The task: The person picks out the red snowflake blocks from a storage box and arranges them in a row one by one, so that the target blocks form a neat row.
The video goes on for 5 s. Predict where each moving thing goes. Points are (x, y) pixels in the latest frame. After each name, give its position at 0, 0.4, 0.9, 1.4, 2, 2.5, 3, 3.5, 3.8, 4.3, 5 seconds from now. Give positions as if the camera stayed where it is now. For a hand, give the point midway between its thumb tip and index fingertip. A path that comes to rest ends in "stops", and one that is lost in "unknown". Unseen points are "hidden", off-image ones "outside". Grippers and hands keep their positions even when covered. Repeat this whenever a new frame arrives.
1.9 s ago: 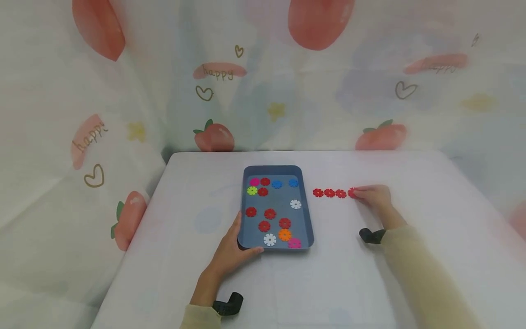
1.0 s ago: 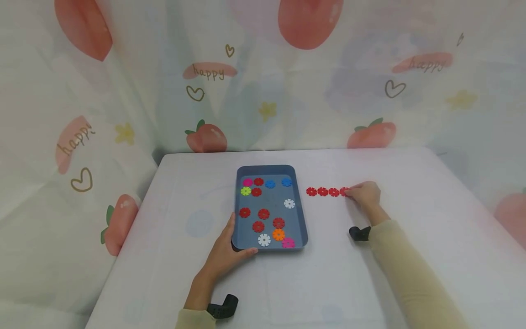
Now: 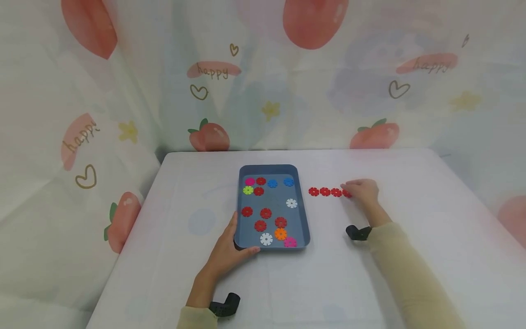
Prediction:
red snowflake block: (265, 213) (265, 213) (265, 213) (265, 213) (265, 213) (265, 214) (265, 214) (266, 213) (266, 211) (280, 193) (320, 181)
right hand: (354, 185) (327, 176) (295, 184) (279, 195) (271, 209) (271, 212) (272, 212) (274, 211) (274, 208) (290, 189) (332, 177)

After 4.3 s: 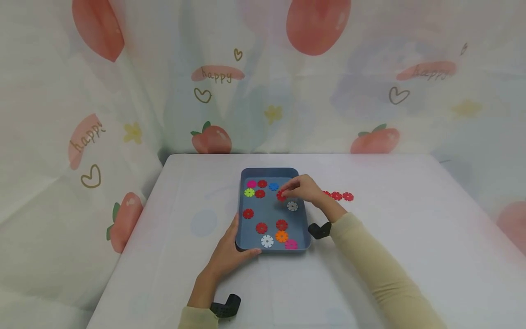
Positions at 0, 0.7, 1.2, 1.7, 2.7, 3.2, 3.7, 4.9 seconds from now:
red snowflake block: (281, 196) (320, 184) (349, 188) (357, 193) stops
right hand: (291, 192) (333, 180) (361, 186) (369, 192) (371, 195) (372, 196) unknown

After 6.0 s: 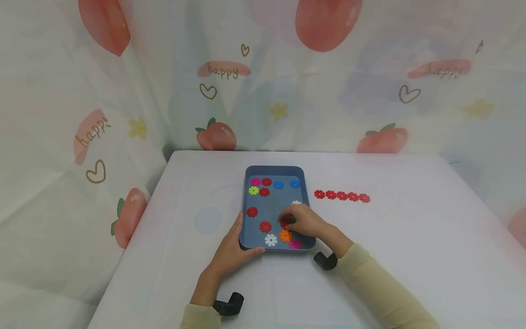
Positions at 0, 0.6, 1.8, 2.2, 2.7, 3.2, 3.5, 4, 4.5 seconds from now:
red snowflake block: (285, 223) (286, 221) (303, 198) (315, 194) (320, 198) (323, 204) stops
right hand: (290, 223) (290, 223) (309, 194) (324, 190) (333, 194) stops

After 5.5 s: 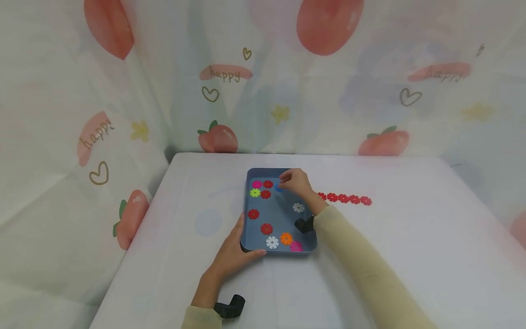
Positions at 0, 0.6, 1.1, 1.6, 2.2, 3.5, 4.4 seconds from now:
red snowflake block: (268, 184) (268, 184) (267, 183) (268, 184) (271, 184) (315, 192) (336, 205)
right hand: (289, 181) (278, 181) (275, 180) (276, 180) (280, 179) (324, 186) (347, 201)

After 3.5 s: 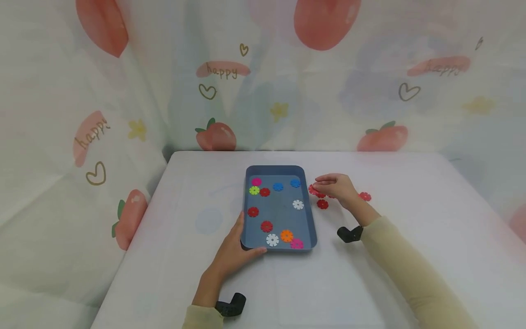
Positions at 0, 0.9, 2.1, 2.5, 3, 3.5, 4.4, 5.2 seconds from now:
red snowflake block: (314, 189) (335, 202) stops
right hand: (323, 182) (347, 197) (345, 193) (324, 185) (300, 181) (285, 182) (272, 188) (273, 188)

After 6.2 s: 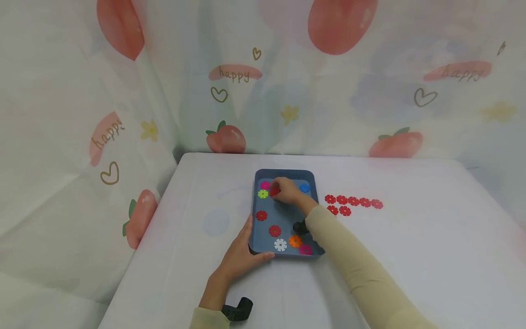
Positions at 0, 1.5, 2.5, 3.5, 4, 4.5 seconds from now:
red snowflake block: (275, 191) (332, 197) (361, 212) stops
right hand: (282, 191) (342, 192) (370, 209) (371, 208) (344, 187) (295, 190)

